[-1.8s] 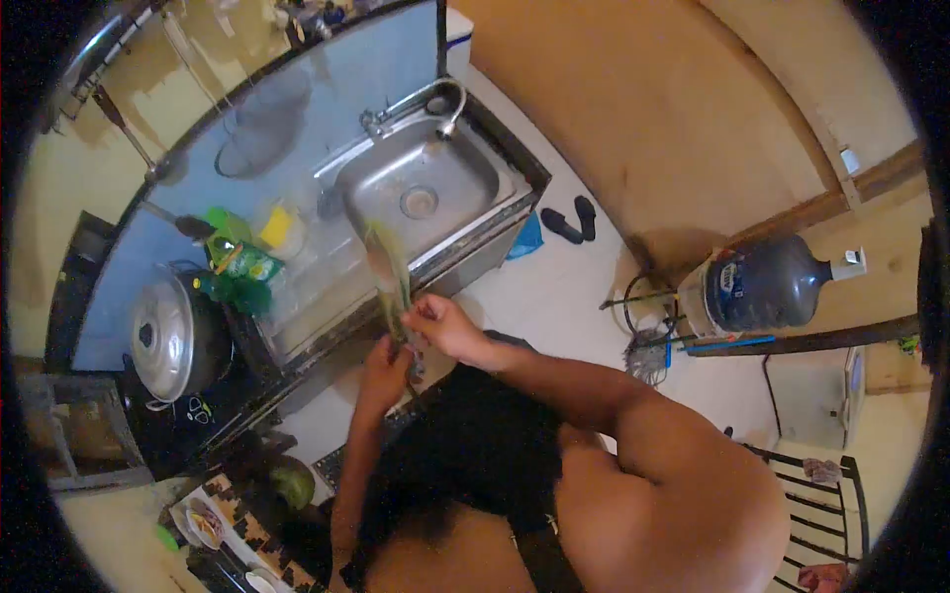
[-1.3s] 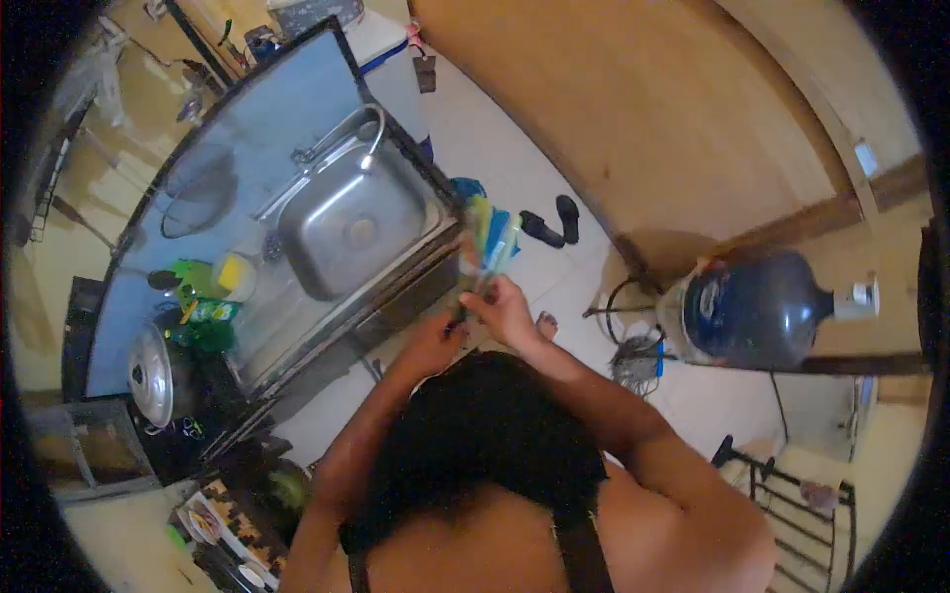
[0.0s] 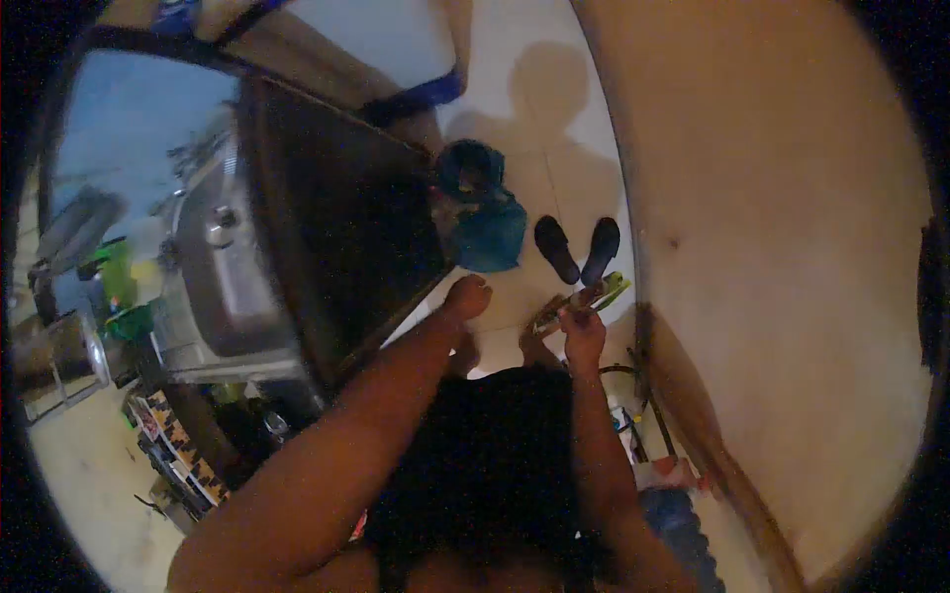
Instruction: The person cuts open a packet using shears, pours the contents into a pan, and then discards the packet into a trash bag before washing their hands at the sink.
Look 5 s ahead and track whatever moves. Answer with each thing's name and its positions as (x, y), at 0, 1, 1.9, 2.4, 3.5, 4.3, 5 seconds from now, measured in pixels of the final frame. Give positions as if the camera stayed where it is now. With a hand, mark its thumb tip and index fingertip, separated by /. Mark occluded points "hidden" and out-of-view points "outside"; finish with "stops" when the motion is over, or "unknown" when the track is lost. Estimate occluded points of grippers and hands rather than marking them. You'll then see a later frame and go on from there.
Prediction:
green and clear food packet: (589, 298) (587, 264) (559, 245) (515, 255) hidden hidden hidden
light blue translucent plastic bag: (487, 233) (519, 237) (495, 240) (531, 237) (522, 229) (520, 242) (505, 226)
small pink and yellow sachet: hidden (547, 186) (547, 186) (547, 186) (557, 164) (536, 224) (538, 225)
left hand: (486, 289)/(480, 283) (517, 251)/(517, 244) (497, 256)/(503, 252) (515, 261)/(514, 255) (504, 256)/(498, 242) (513, 261)/(499, 245) (500, 249)/(476, 223)
right hand: (563, 308)/(569, 305) (555, 263)/(562, 257) (533, 253)/(531, 249) (517, 259)/(519, 252) (568, 183)/(569, 179) (556, 190)/(556, 186) (505, 256)/(506, 252)

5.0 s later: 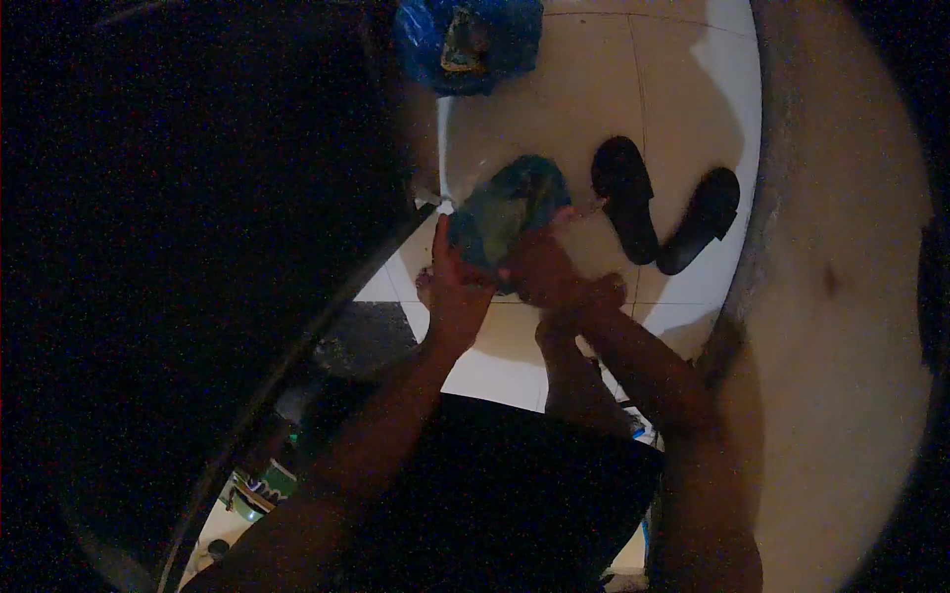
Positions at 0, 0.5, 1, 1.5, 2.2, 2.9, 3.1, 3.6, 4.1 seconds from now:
light blue translucent plastic bag: (509, 215) (530, 227) (630, 238) (650, 339) (434, 340) (201, 307) (161, 300) (112, 295) (80, 288)
small pink and yellow sachet: (579, 211) (617, 261) (688, 289) (733, 450) hidden hidden hidden hidden hidden
left hand: (499, 269)/(445, 220) (532, 297)/(439, 210) (656, 335)/(587, 264) (629, 438)/(583, 372) (339, 244)/(340, 220) (184, 194)/(184, 181) (159, 205)/(158, 194) (118, 220)/(117, 210) (83, 234)/(81, 223)
right hand: (518, 265)/(520, 255) (616, 279)/(609, 254) (668, 271)/(676, 254) (741, 363)/(752, 339) (489, 387)/(501, 355) (154, 343)/(154, 326) (121, 328)/(119, 314) (82, 313)/(83, 304) (55, 302)/(56, 294)

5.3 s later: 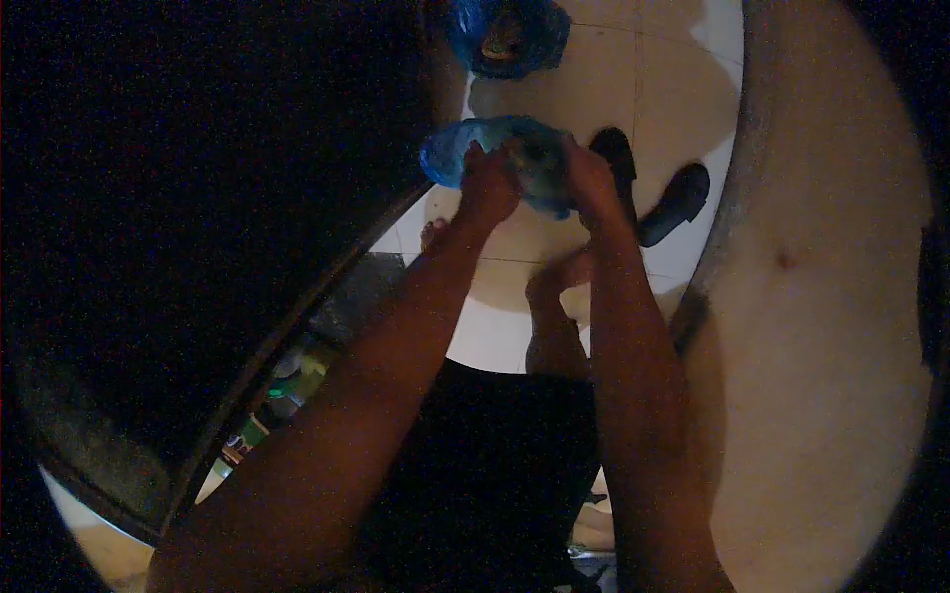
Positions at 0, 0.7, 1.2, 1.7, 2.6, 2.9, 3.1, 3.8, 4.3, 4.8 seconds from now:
light blue translucent plastic bag: (512, 157) (415, 406) (363, 409) (691, 299) (342, 459) (342, 459) (342, 459) hidden hidden hidden
left hand: (510, 174)/(513, 148) (352, 493)/(353, 479) (354, 421)/(353, 414) (438, 508)/(433, 497) (314, 586)/(313, 580) (239, 537)/(234, 529) (196, 552)/(195, 543) (153, 570)/(153, 559) unknown
right hand: (566, 134)/(559, 159) (438, 378)/(468, 351) (397, 401)/(398, 388) (624, 290)/(624, 246) unknown

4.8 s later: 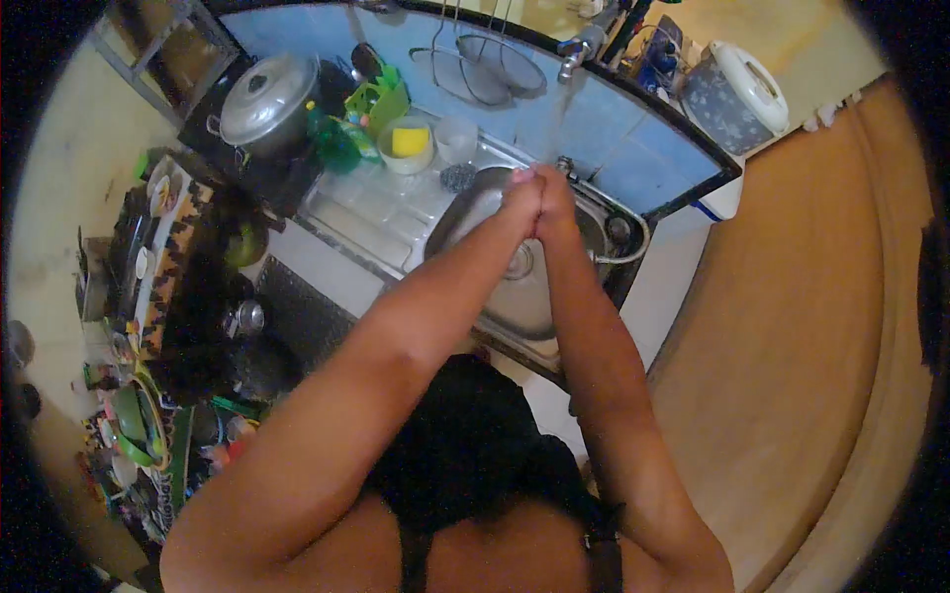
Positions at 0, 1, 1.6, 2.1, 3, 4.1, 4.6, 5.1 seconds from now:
left hand: (543, 164)/(549, 171) (545, 166)/(546, 176) (539, 151)/(547, 158) (538, 174)/(539, 175) (546, 168)/(564, 183) (542, 171)/(545, 183) (518, 148)/(549, 170) (541, 186)/(534, 189)
right hand: (537, 159)/(519, 166) (520, 162)/(525, 151) (529, 157)/(518, 152) (522, 166)/(505, 173) (549, 173)/(521, 178) (552, 170)/(526, 174) (525, 160)/(505, 164) (549, 180)/(527, 175)

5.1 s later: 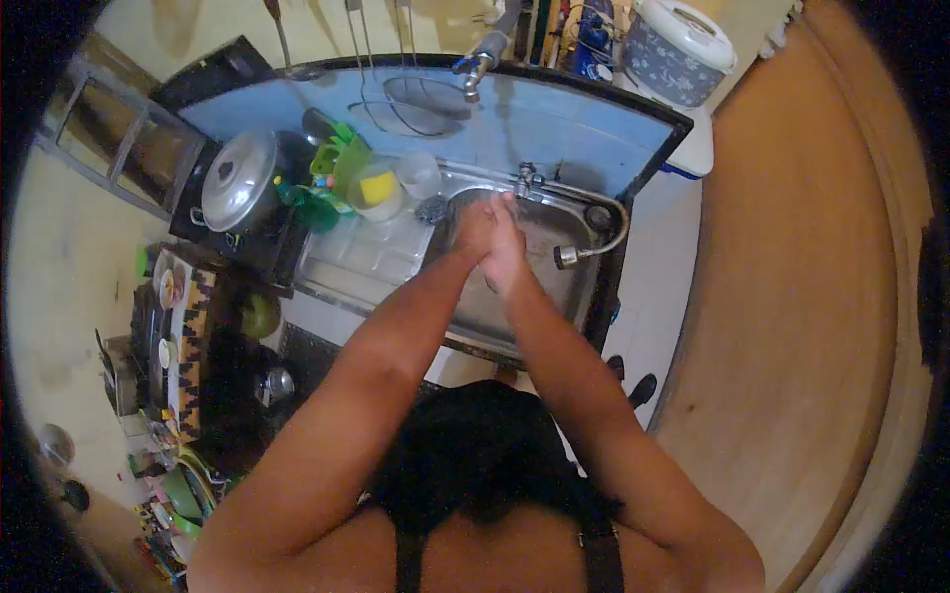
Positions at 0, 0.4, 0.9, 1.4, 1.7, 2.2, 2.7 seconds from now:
left hand: (501, 200)/(497, 204) (497, 192)/(517, 207) (499, 189)/(498, 193) (482, 185)/(506, 192) (502, 201)/(496, 196) (488, 195)/(484, 213) (454, 256)/(448, 233)
right hand: (503, 194)/(482, 194) (491, 180)/(480, 188) (494, 186)/(477, 190) (472, 190)/(460, 190) (479, 199)/(465, 202) (497, 105)/(507, 59) (453, 71)/(462, 55)

